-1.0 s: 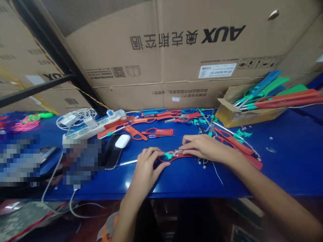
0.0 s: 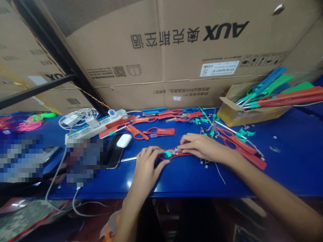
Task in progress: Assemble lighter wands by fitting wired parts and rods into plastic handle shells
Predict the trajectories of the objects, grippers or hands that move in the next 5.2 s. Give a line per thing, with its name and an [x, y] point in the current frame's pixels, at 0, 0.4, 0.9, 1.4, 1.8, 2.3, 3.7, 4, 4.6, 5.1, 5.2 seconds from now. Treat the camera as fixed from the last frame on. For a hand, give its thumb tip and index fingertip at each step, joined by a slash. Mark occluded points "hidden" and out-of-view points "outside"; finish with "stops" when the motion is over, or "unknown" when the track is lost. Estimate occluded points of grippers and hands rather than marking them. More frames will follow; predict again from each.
left hand: [168, 160]/[165, 153] [168, 159]/[167, 149] [167, 160]/[176, 150] [167, 160]/[175, 152] [168, 160]/[173, 150] [167, 160]/[171, 149] [167, 161]/[171, 151] [167, 161]/[171, 151] [168, 160]/[172, 151] stops

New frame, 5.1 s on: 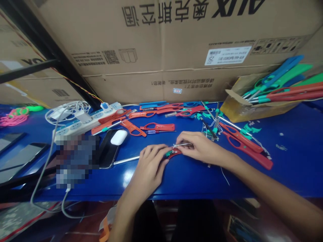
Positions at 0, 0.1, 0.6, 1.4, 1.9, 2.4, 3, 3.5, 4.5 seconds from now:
red lighter wand body with metal rod and green trigger: [172, 153] [172, 152] [173, 152] [172, 152] [171, 153] [171, 153] [169, 151] [171, 149] [174, 146]
left hand: [167, 159]/[174, 150] [166, 159]/[174, 149] [167, 159]/[177, 148] [167, 159]/[176, 150] [167, 160]/[173, 152] [167, 160]/[173, 152] [167, 159]/[167, 142] [163, 153]/[164, 147] [158, 150]/[158, 143]
right hand: [179, 147]/[178, 149] [178, 148]/[177, 149] [178, 143]/[175, 146] [178, 146]/[176, 149] [179, 150]/[176, 149] [182, 148]/[173, 151] [181, 147]/[172, 150] [183, 144]/[173, 132] [186, 140]/[181, 135]

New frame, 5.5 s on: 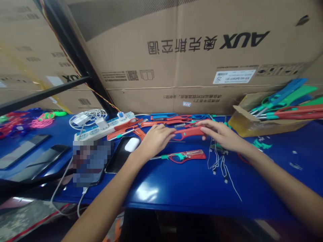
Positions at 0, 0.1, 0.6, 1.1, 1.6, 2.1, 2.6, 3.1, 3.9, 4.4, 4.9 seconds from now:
red lighter wand body with metal rod and green trigger: [183, 156] [183, 156] [183, 156] [183, 160] [180, 159] [182, 160] [183, 160] [182, 160] [184, 160] [184, 149] [180, 137]
red plastic handle cover half: [190, 132] [190, 135] [188, 148] [191, 150] [192, 172] [190, 158] [189, 159] [188, 159] [189, 159] [188, 149] [188, 139]
left hand: [174, 135]/[176, 130] [175, 137]/[177, 134] [178, 150]/[180, 149] [177, 157]/[177, 150] [164, 166]/[159, 160] [172, 161]/[173, 154] [171, 162]/[169, 159] [170, 161]/[167, 159] [170, 160]/[169, 159] [172, 151]/[171, 152] [173, 142]/[174, 132]
right hand: [202, 128]/[195, 126] [201, 132]/[194, 126] [200, 148]/[196, 144] [200, 156]/[194, 148] [200, 178]/[185, 163] [196, 163]/[189, 152] [193, 165]/[186, 153] [193, 164]/[187, 154] [192, 163]/[192, 157] [195, 149]/[193, 147] [194, 143]/[198, 142]

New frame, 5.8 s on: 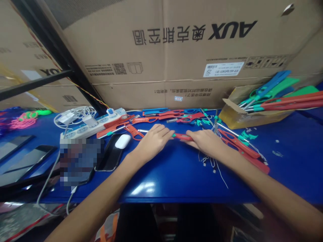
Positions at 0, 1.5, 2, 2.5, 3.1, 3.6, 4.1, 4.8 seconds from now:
red lighter wand body with metal rod and green trigger: [179, 137] [184, 133] [177, 142] [178, 137] [170, 141] [168, 148] [164, 152] [158, 152]
red plastic handle cover half: [185, 138] [194, 129] [187, 145] [187, 135] [182, 135] [174, 140] [171, 145] [166, 142]
left hand: [173, 139]/[174, 133] [181, 140]/[176, 132] [174, 142]/[177, 130] [184, 144]/[178, 133] [184, 150]/[178, 126] [181, 131]/[186, 134] [179, 136]/[186, 143] [173, 131]/[176, 142]

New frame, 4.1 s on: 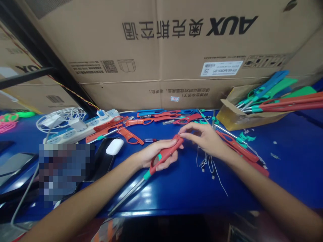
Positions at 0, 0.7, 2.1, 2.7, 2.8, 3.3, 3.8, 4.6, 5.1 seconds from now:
red lighter wand body with metal rod and green trigger: [159, 159] [153, 160] [149, 166] [160, 169] [161, 168] [163, 169] [163, 166] [162, 166] [165, 181]
red plastic handle cover half: [168, 151] [161, 149] [159, 155] [168, 158] [169, 158] [170, 158] [168, 157] [168, 157] [175, 172]
left hand: [176, 140]/[183, 148] [169, 136]/[173, 149] [172, 134]/[170, 150] [174, 142]/[176, 157] [175, 142]/[177, 156] [175, 142]/[179, 152] [172, 140]/[178, 151] [172, 139]/[177, 151] [183, 154]/[183, 171]
right hand: [181, 134]/[180, 135] [180, 135]/[178, 143] [183, 128]/[178, 125] [179, 140]/[176, 141] [179, 140]/[176, 142] [179, 142]/[175, 144] [178, 146]/[169, 143] [177, 147]/[168, 140] [173, 137]/[168, 135]

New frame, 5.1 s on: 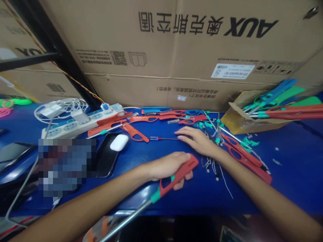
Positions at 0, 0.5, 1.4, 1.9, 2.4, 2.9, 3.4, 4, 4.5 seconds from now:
red lighter wand body with metal rod and green trigger: [172, 180] [171, 180] [162, 162] stops
red plastic handle cover half: [182, 172] [180, 172] [171, 155] stops
small screwdriver with purple and red handle: [159, 138] [158, 139] [198, 131] [195, 131] stops
left hand: [191, 154]/[190, 171] [188, 155]/[189, 168] [180, 143]/[181, 156] stops
right hand: [180, 136]/[175, 134] [160, 140]/[158, 139] [199, 129]/[200, 117] [196, 129]/[196, 117] [197, 127]/[192, 119] [199, 127]/[189, 121] [198, 126]/[190, 116] [196, 125]/[189, 119] [198, 124]/[189, 114]

